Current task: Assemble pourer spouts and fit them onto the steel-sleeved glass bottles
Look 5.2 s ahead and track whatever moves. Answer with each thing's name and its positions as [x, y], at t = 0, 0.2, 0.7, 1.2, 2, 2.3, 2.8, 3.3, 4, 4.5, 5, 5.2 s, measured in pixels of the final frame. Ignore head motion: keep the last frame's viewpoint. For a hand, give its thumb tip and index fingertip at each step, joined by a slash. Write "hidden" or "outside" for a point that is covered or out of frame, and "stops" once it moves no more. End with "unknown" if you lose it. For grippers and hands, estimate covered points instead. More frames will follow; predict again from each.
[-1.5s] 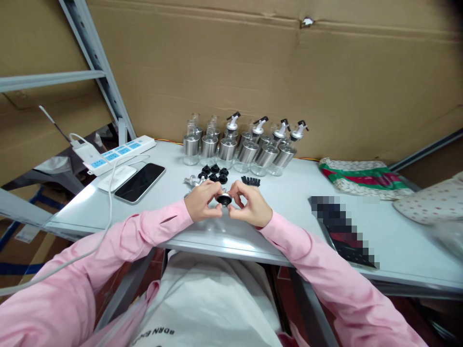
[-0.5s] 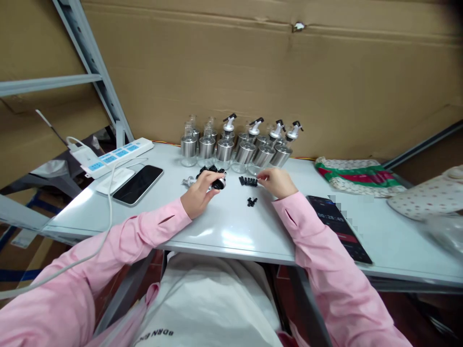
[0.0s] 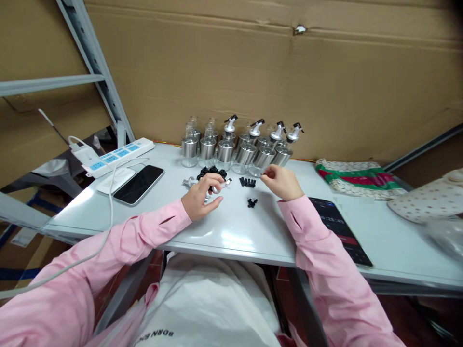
silver pourer spout with black base: [219, 186] [218, 190] [219, 193] [219, 197] [224, 193] [220, 191] [220, 192] [221, 194] [222, 200] [223, 200] [226, 202] [226, 204]
black spout lever: [244, 191] [238, 195] [231, 193] [229, 198] [229, 194] [228, 190] [229, 192] [229, 194] [229, 201] [230, 200] [232, 203] [233, 206]
left hand: [219, 196]/[220, 192] [223, 197]/[219, 193] [223, 199]/[225, 192] [225, 204]/[225, 196] [221, 196]/[222, 197] [222, 196]/[222, 192] [226, 203]/[225, 189] [224, 207]/[223, 191] [224, 214]/[224, 199] [223, 211]/[224, 196] [225, 215]/[227, 199] [224, 215]/[228, 197]
right hand: [261, 178]/[261, 180] [245, 191]/[245, 193] [240, 192]/[237, 195] [238, 197]/[234, 200] [229, 196]/[229, 193] [231, 192]/[230, 185] [233, 188]/[230, 183] [232, 195]/[228, 185] [229, 205]/[229, 194] [227, 209]/[229, 194] [233, 213]/[236, 198] [236, 212]/[236, 199]

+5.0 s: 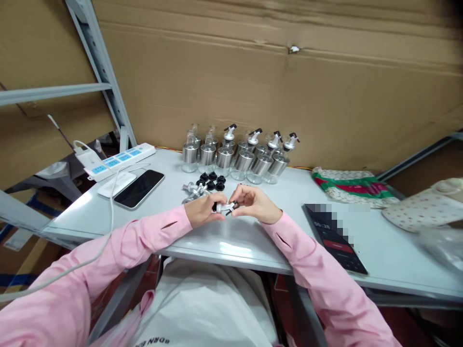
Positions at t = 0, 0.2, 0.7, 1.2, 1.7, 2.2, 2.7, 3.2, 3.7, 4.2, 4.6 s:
silver pourer spout with black base: [225, 207] [226, 210] [243, 147] [256, 141] [279, 130] [264, 201] [280, 195] [247, 194] [245, 197] [243, 199] [242, 200]
steel-sleeved glass bottle: [207, 155] [207, 155] [207, 155] [206, 153] [232, 161] [235, 217] [232, 221] stops
left hand: [225, 221]/[227, 205] [223, 220]/[227, 203] [236, 255]/[242, 241] [238, 239]/[237, 235] [219, 229]/[239, 201] [233, 246]/[249, 210] [232, 248]/[243, 226] [233, 248]/[246, 223] [232, 249]/[244, 226] stops
right hand: [232, 219]/[235, 204] [235, 218]/[235, 205] [230, 147]/[230, 147] [206, 141]/[208, 137] [254, 132]/[256, 133] [245, 202]/[246, 200] [296, 164]/[279, 182] [254, 168]/[248, 186] [254, 172]/[252, 194] [247, 177]/[248, 199] [247, 180]/[245, 200]

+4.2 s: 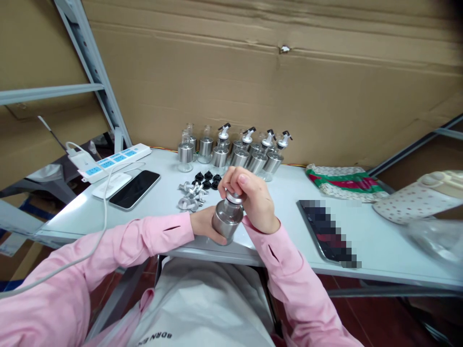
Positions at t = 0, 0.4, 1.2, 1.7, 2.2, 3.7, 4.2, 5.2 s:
silver pourer spout with black base: [234, 196] [233, 197] [231, 152] [203, 131] [203, 136] [205, 132] stops
black spout lever: hidden hidden [240, 136] [216, 128] [204, 124] stops
steel-sleeved glass bottle: [226, 219] [226, 219] [226, 186] [202, 150] [202, 155] stops
silver spout body: hidden hidden hidden hidden hidden [195, 169] [221, 197] [224, 196]
left hand: [227, 245]/[238, 224] [227, 246]/[238, 225] [230, 228]/[229, 197] [232, 234]/[235, 215] [233, 232]/[234, 216] [232, 215]/[233, 211] [228, 203]/[226, 201] [229, 212]/[226, 202]
right hand: [238, 174]/[240, 196] [239, 178]/[237, 197] [224, 139]/[224, 144] [198, 117]/[198, 122] [199, 124]/[199, 125] [196, 174]/[199, 174] [222, 191]/[225, 195] [241, 198]/[242, 198]

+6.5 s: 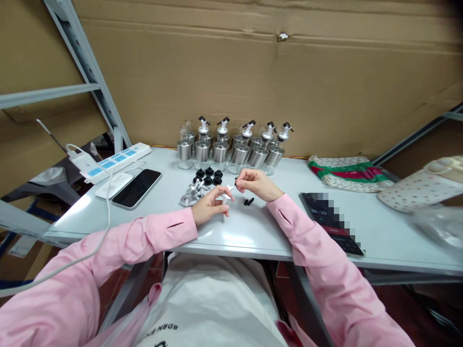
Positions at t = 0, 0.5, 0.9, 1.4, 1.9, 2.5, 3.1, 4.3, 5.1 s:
silver spout body: [227, 192] [227, 191] [227, 195] [226, 197] [233, 187] [227, 177] [239, 181] [240, 186] [240, 181]
round black stopper: [217, 181] [217, 181] [217, 181] [217, 181] [217, 181] [218, 180] [225, 190] [228, 191] [230, 194]
left hand: [232, 207]/[228, 198] [232, 206]/[228, 196] [232, 207]/[225, 196] [233, 209]/[222, 196] [233, 208]/[229, 190] [234, 208]/[232, 198] [229, 197]/[231, 194] stops
right hand: [235, 184]/[240, 184] [235, 184]/[232, 184] [235, 187]/[225, 186] [237, 188]/[229, 188] [233, 178]/[232, 181] [221, 179]/[218, 178] [229, 189]/[230, 188] [229, 192]/[229, 195] [243, 160]/[241, 160]

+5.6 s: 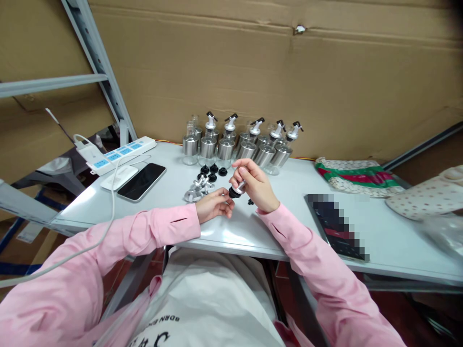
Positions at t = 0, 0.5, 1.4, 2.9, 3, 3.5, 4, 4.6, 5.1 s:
silver spout body: [238, 186] [236, 188] [231, 194] [232, 196] [232, 196] [233, 188] [232, 183] [228, 190] [228, 196]
round black stopper: [234, 194] [233, 194] [231, 199] hidden hidden [230, 194] [229, 186] [228, 185] [227, 190]
left hand: [234, 198]/[226, 198] [233, 192]/[227, 197] [229, 187]/[232, 202] [235, 196]/[232, 198] [234, 196]/[232, 198] [229, 183]/[229, 202] [228, 189]/[222, 195] [228, 190]/[217, 187] [226, 196]/[220, 186]
right hand: [239, 168]/[234, 168] [236, 171]/[232, 170] [227, 184]/[218, 184] [227, 190]/[218, 175] [227, 190]/[219, 176] [233, 173]/[224, 183] [231, 177]/[225, 182] [231, 188]/[226, 182] [230, 195]/[222, 192]

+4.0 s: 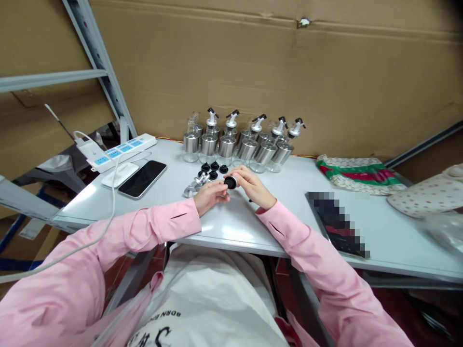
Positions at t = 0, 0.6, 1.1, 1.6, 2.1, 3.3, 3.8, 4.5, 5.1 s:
silver spout body: [233, 180] [229, 188] [229, 193] [228, 195] [228, 199] [226, 184] [224, 185] [230, 192] [228, 191]
round black stopper: [230, 183] [229, 183] [228, 188] [227, 190] [228, 195] [221, 189] [218, 188] hidden hidden
black spout lever: hidden hidden [255, 178] [255, 178] [255, 178] [255, 178] [260, 167] [237, 193] [234, 192]
left hand: [229, 186]/[223, 193] [229, 187]/[218, 184] [227, 193]/[221, 183] [226, 194]/[222, 186] [228, 201]/[219, 189] [225, 196]/[224, 185] [231, 188]/[222, 186] [237, 198]/[230, 194] [235, 197]/[227, 195]
right hand: [232, 174]/[226, 179] [232, 185]/[227, 179] [231, 192]/[223, 189] [230, 195]/[225, 192] [231, 202]/[230, 198] [256, 181]/[254, 179] [261, 172]/[260, 172] [240, 193]/[239, 192] [235, 193]/[237, 190]

